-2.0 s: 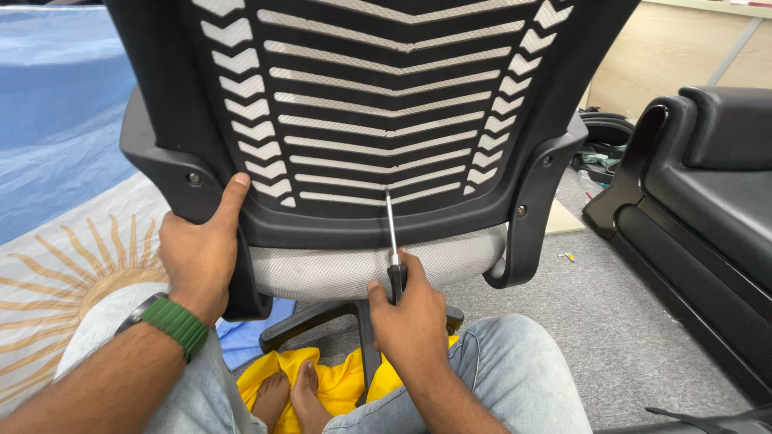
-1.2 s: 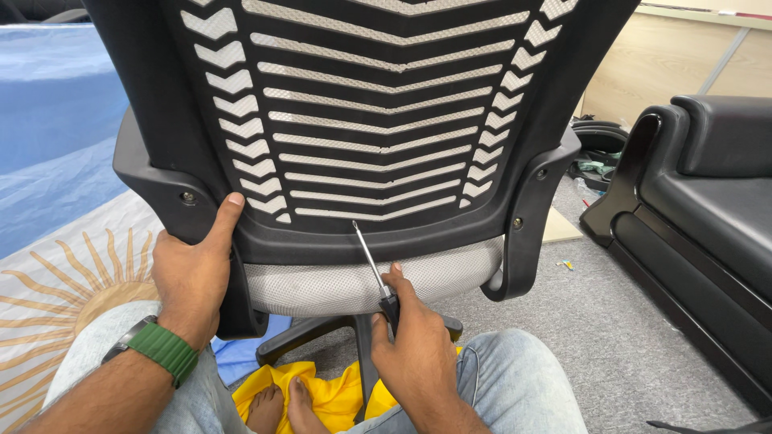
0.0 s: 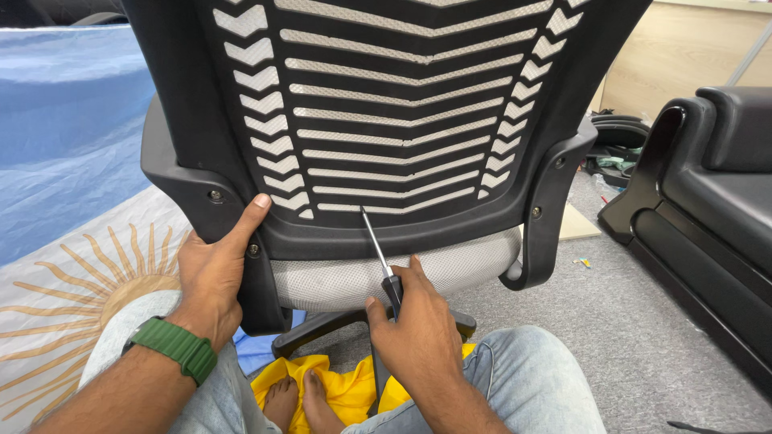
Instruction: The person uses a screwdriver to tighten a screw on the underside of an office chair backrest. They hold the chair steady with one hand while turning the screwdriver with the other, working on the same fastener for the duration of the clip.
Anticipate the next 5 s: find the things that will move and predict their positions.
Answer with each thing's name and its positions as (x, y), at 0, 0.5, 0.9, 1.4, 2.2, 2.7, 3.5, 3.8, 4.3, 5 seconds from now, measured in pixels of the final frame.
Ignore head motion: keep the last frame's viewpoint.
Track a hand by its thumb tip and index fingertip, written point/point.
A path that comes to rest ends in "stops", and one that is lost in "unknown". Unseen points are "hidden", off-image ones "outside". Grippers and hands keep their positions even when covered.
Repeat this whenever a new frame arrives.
black-handled screwdriver: (391, 283) (383, 301) (399, 289) (403, 285) (389, 279) (334, 316) (314, 335) (302, 346) (297, 343) (295, 335)
left hand: (264, 204)/(246, 209) (259, 205)/(243, 204) (258, 204)/(238, 204) (208, 198)/(241, 218) (263, 249)/(208, 212) (264, 247)/(204, 215) (228, 228)/(217, 226) (235, 226)/(229, 247) (237, 228)/(227, 249) (239, 224)/(223, 245)
right hand: (373, 310)/(401, 279) (379, 317)/(389, 312) (390, 300)/(412, 264) (393, 300)/(418, 267) (374, 294)/(387, 301) (311, 314)/(312, 343) (312, 315)/(290, 338) (298, 321)/(273, 346) (292, 314)/(270, 343) (313, 313)/(252, 344)

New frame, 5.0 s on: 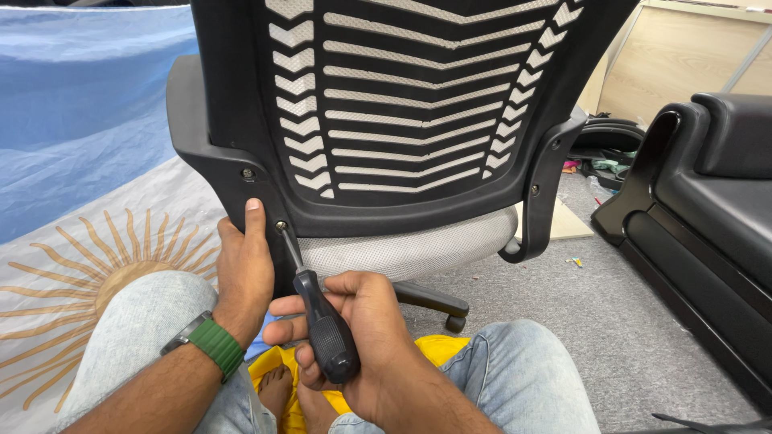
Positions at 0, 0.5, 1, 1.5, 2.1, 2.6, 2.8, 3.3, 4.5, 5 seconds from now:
black-handled screwdriver: (314, 304) (302, 309) (297, 304) (300, 298) (307, 294) (305, 292) (297, 259) (298, 298) (307, 271) (312, 304)
left hand: (254, 202)/(233, 224) (291, 215)/(260, 223) (229, 197)/(257, 215) (192, 178)/(248, 189) (189, 182)/(233, 207) (190, 184)/(224, 214) (189, 184)/(223, 214) (190, 183)/(236, 202) (188, 184)/(220, 210) (191, 184)/(230, 203)
right hand: (331, 283)/(273, 311) (312, 287)/(271, 302) (295, 270)/(281, 295) (303, 268)/(268, 270) (302, 259)/(288, 268) (287, 259)/(287, 274) (287, 290)/(309, 305) (301, 266)/(281, 290) (300, 278)/(325, 297) (310, 277)/(282, 302)

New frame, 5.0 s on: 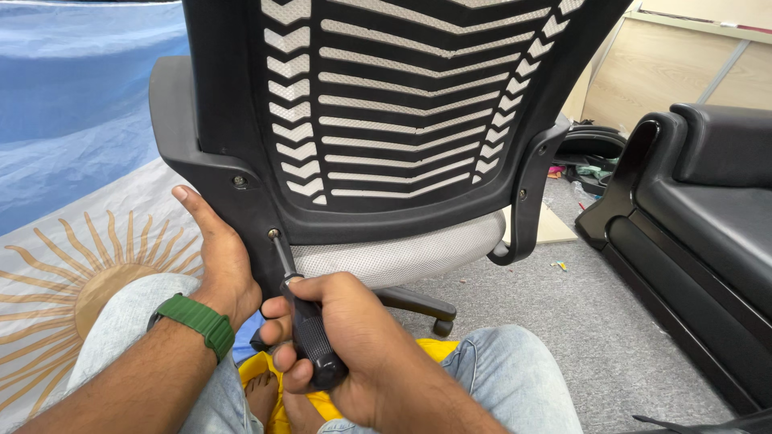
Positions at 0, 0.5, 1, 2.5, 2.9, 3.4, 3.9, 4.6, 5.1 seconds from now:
black-handled screwdriver: (303, 313) (299, 313) (299, 302) (299, 273) (308, 314) (309, 308) (303, 297) (307, 322) (306, 323)
left hand: (179, 190)/(219, 209) (181, 194)/(233, 214) (181, 193)/(215, 218) (230, 183)/(267, 229) (282, 205)/(274, 204) (281, 202)/(276, 205) (286, 206)/(276, 202) (288, 206)/(281, 207) (290, 207)/(282, 208)
right hand: (301, 286)/(272, 313) (300, 294)/(259, 302) (286, 314)/(319, 341) (328, 293)/(334, 316) (310, 287)/(281, 314) (311, 288)/(273, 308) (300, 299)/(296, 338) (300, 292)/(284, 331) (314, 294)/(277, 346)

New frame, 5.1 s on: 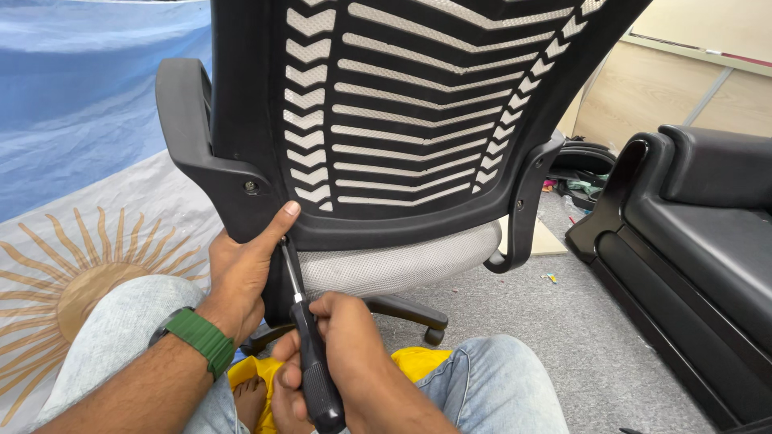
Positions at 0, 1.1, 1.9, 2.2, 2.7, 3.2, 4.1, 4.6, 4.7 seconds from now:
black-handled screwdriver: (306, 328) (313, 324) (301, 324) (299, 323) (317, 300) (302, 320) (304, 330) stops
right hand: (315, 299)/(277, 350) (324, 305)/(288, 332) (315, 290)/(272, 325) (302, 286)/(262, 315) (308, 304)/(318, 341) (307, 287)/(269, 317) (317, 309)/(287, 334) (299, 297)/(283, 334) (298, 297)/(292, 333)

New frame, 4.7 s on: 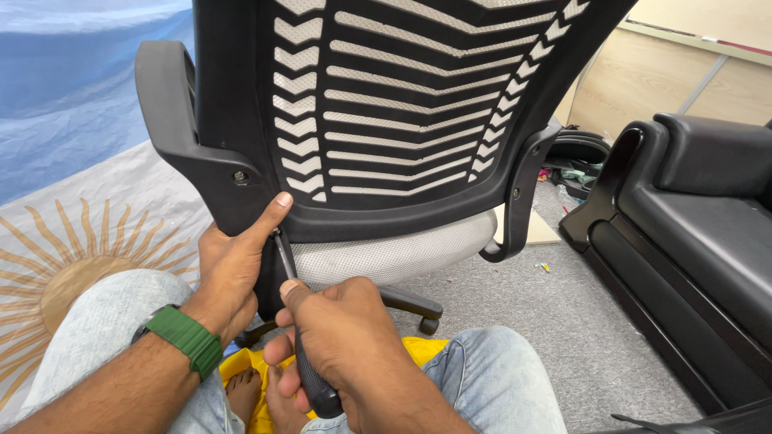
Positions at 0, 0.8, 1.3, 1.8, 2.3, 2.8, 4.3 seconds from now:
black-handled screwdriver: (298, 321) (294, 318) (302, 304) (290, 321) (305, 304) (300, 327) (302, 329)
left hand: (285, 201)/(277, 199) (286, 199)/(279, 203) (292, 205)/(279, 205) (288, 199)/(283, 205) (289, 206)/(282, 209) (287, 202)/(284, 203) (221, 184)/(274, 219)
right hand: (293, 289)/(287, 326) (296, 284)/(252, 307) (280, 296)/(309, 333) (301, 290)/(269, 322) (285, 304)/(318, 347) (315, 304)/(283, 335) (307, 286)/(262, 342)

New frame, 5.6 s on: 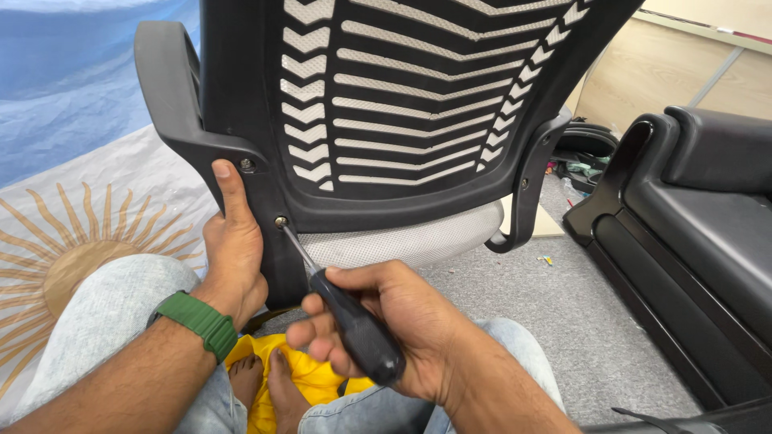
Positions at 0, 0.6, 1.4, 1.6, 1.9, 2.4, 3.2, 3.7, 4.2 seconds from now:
black-handled screwdriver: (335, 298) (322, 302) (332, 303) (331, 305) (322, 316) (324, 316) (319, 300) (312, 312) (317, 310)
left hand: (219, 165)/(274, 207) (222, 169)/(270, 215) (219, 170)/(267, 217) (222, 170)/(261, 220) (218, 167)/(267, 211) (231, 171)/(260, 223) (238, 171)/(250, 225) (234, 166)/(267, 219) (235, 168)/(268, 215)
right hand: (342, 274)/(318, 307) (321, 272)/(328, 325) (339, 261)/(332, 321) (339, 287)/(311, 325) (310, 284)/(311, 329) (334, 288)/(290, 339) (310, 318)/(338, 351) (318, 280)/(282, 306) (324, 288)/(290, 316)

